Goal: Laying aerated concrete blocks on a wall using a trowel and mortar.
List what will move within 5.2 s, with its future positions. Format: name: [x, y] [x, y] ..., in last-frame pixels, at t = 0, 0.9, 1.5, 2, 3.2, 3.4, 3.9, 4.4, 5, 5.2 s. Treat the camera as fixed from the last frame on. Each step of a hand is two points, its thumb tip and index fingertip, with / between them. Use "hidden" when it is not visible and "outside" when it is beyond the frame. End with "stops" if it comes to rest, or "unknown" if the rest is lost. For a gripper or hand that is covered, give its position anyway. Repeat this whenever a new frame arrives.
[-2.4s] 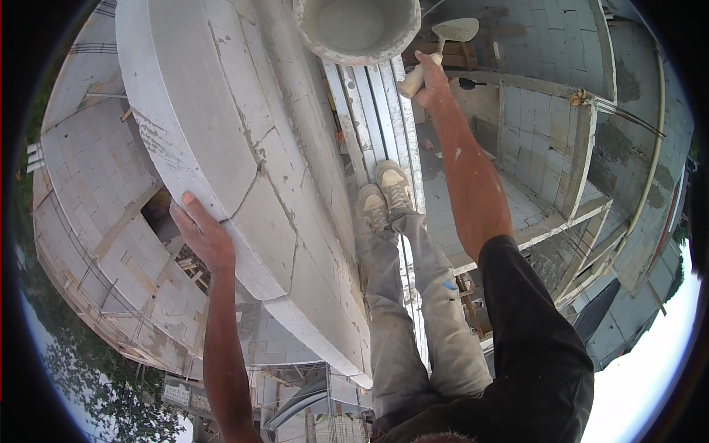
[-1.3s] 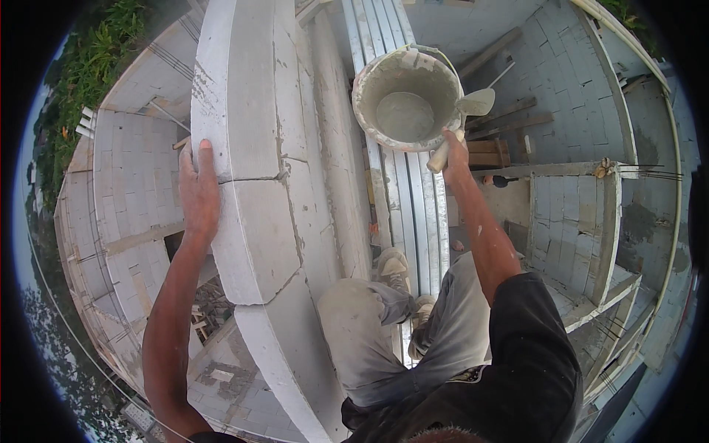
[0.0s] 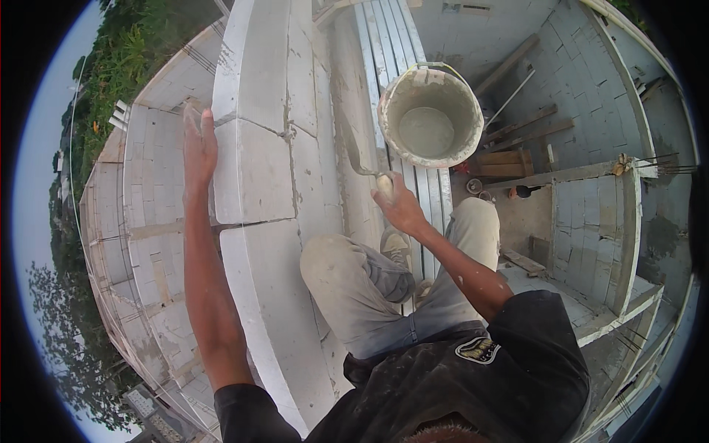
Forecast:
steel trowel with wooden handle: [363, 169] [518, 120] [484, 178] [450, 132] [427, 141] [406, 143] [293, 167] [327, 185] [309, 186] [317, 166]
large mortar-coated bucket: [430, 117] [430, 117] [439, 128] [430, 146] [406, 123] stops
left hand: [206, 110]/[185, 104] [277, 28]/[258, 11] [399, 98]/[390, 101] [407, 121]/[401, 112] [365, 149]/[366, 146] [351, 156]/[348, 151] [228, 254]/[207, 248] [230, 252]/[215, 247] stops
right hand: [372, 191]/[388, 169] [502, 145]/[502, 142] [503, 206]/[514, 184] [480, 149]/[476, 139] [437, 172]/[439, 164] [415, 177]/[419, 168] [308, 200]/[318, 178] [332, 213]/[342, 199] [335, 220]/[341, 195] [339, 199]/[342, 175]

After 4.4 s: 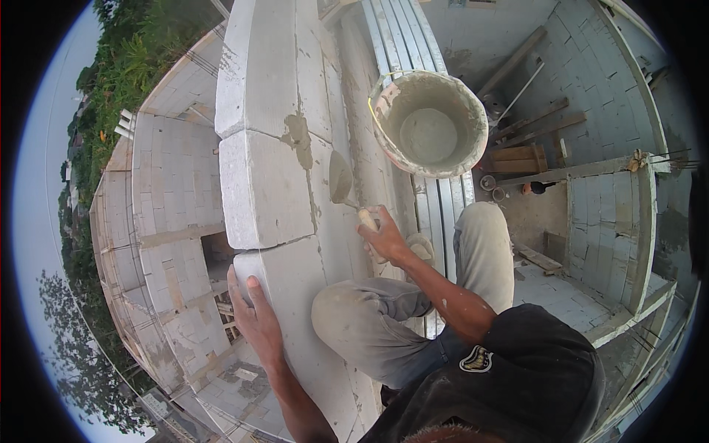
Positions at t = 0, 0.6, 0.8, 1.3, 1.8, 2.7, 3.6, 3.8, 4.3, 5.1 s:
steel trowel with wooden handle: [348, 197] [331, 201] [337, 177] [352, 190] [326, 184] [298, 192] [316, 206] [354, 209] [325, 111] [332, 109]
right hand: [355, 227]/[365, 211] [360, 236]/[365, 209] [362, 212]/[365, 186] [376, 222]/[379, 199] [359, 214]/[357, 181] [334, 221]/[340, 191] [352, 242]/[355, 213] [389, 230]/[389, 204] [353, 97]/[350, 101] [372, 106]/[366, 110]

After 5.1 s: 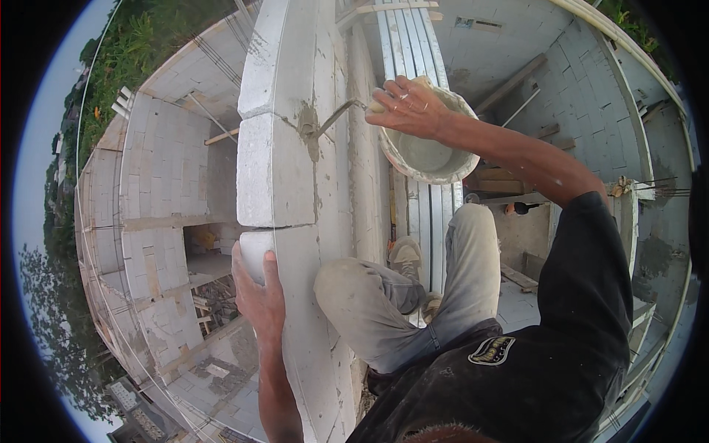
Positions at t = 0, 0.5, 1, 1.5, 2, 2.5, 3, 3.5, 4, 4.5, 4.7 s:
steel trowel with wooden handle: [350, 106] [346, 105] [364, 118] [354, 118] [364, 100] [342, 174] [339, 198] [346, 186] [346, 157] [349, 140] [343, 108]
left hand: [268, 256]/[236, 248] [268, 254]/[235, 245] [269, 256]/[236, 247] [267, 256]/[235, 248] [267, 255]/[236, 247] [266, 255]/[234, 246] [263, 255]/[233, 247] [263, 257]/[233, 247] [264, 255]/[233, 246] [254, 251]/[231, 242] [246, 209]/[234, 201]
right hand: [386, 109]/[381, 111] [386, 116]/[372, 114] [408, 138]/[393, 133] [392, 135]/[376, 130] [410, 119]/[395, 110] [362, 176]/[354, 186] [364, 202]/[364, 210] [365, 178]/[365, 195] [365, 159]/[356, 174] [369, 143]/[361, 159] [360, 110]/[356, 122]

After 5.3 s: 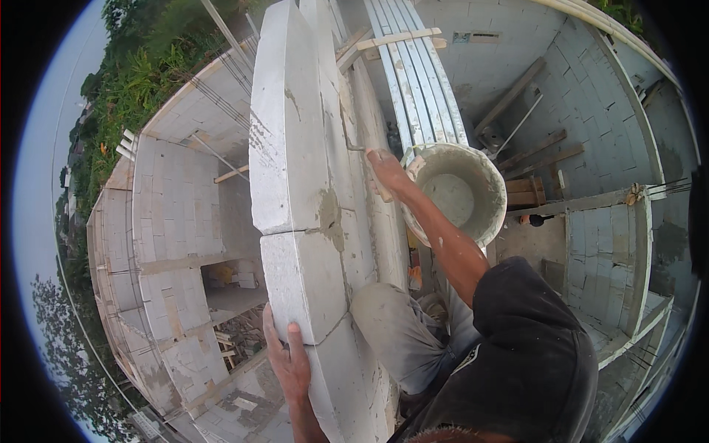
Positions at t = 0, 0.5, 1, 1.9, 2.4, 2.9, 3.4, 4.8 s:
steel trowel with wooden handle: [354, 147] [328, 121] [495, 193] [468, 205] [478, 215] [538, 329] [577, 347] [565, 91]
large mortar-coated bucket: [454, 196] [454, 196] [454, 196] [453, 198] [479, 224] [556, 308] [598, 340] [580, 92]
left hand: [293, 323]/[269, 305] [293, 329]/[268, 313] [296, 322]/[274, 303] [297, 316]/[274, 297] [317, 314]/[293, 301] [357, 348]/[326, 329] outside/[399, 408] [387, 25]/[390, 62]
right hand: [363, 147]/[365, 159] [358, 132]/[363, 142] [509, 224]/[516, 201] [443, 157]/[439, 139] [508, 248]/[500, 242] [566, 323]/[576, 314] [622, 345]/[623, 342] [612, 80]/[618, 99]

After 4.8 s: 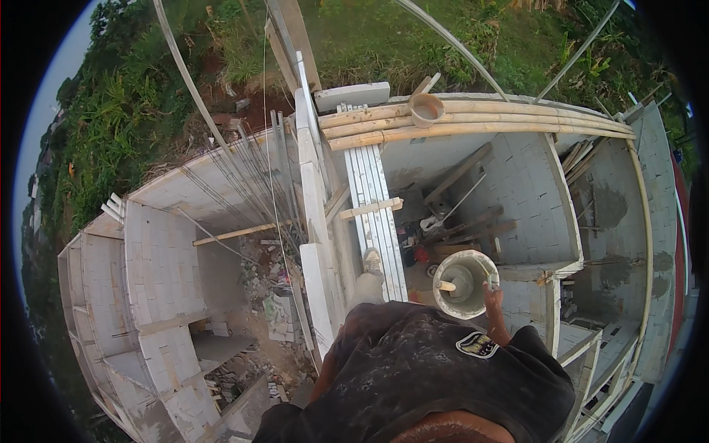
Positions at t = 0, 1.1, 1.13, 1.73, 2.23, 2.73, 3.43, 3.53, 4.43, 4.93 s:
steel trowel with wooden handle: [455, 286] [413, 143] [410, 139] [376, 114] [373, 117] [386, 120] [384, 118] [384, 118] [321, 132] [320, 150]
large mortar-coated bucket: [465, 285] [419, 138] [415, 133] [379, 110] stops
left hand: [367, 271]/[365, 278] [342, 181]/[339, 192] [345, 179]/[340, 190] [325, 191]/[306, 190] [323, 201]/[303, 198] [324, 197]/[305, 193] stops
right hand: [485, 284]/[490, 287] [430, 137]/[434, 139] [426, 131]/[430, 132] [394, 104]/[396, 102] [391, 95]/[393, 86] [386, 125]/[393, 122] [402, 120]/[395, 116] [404, 120]/[397, 116] [337, 138]/[329, 133] [335, 146]/[327, 141]

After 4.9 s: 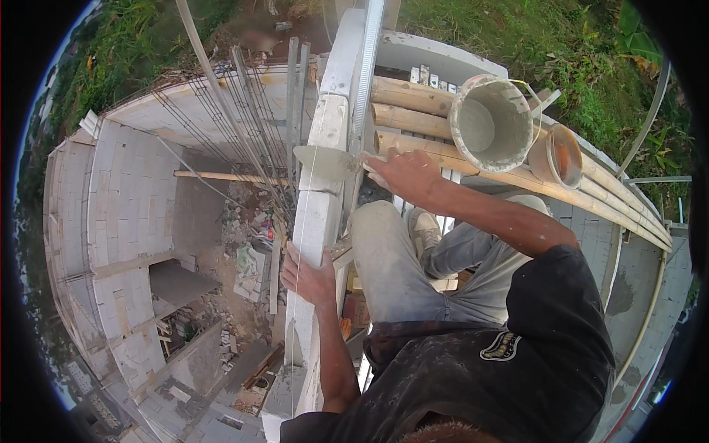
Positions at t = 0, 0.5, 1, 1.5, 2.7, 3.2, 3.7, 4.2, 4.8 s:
steel trowel with wooden handle: [343, 165] [345, 131] [329, 171] [349, 93] [315, 121] [313, 232] [316, 235] [574, 90] [523, 63]
left hand: [326, 252]/[288, 244] [326, 251]/[288, 244] [327, 253]/[288, 246] [329, 250]/[289, 242] [328, 252]/[289, 245] [280, 291]/[261, 293] [316, 271]/[289, 262] [320, 265]/[299, 254] [326, 268]/[305, 247]
right hand: [381, 168]/[367, 147] [374, 151]/[367, 127] [366, 178]/[356, 162] [373, 107]/[364, 90] [351, 132]/[343, 115] [359, 256]/[340, 227] [362, 257]/[338, 229] [559, 131]/[563, 129] [528, 102]/[536, 88]

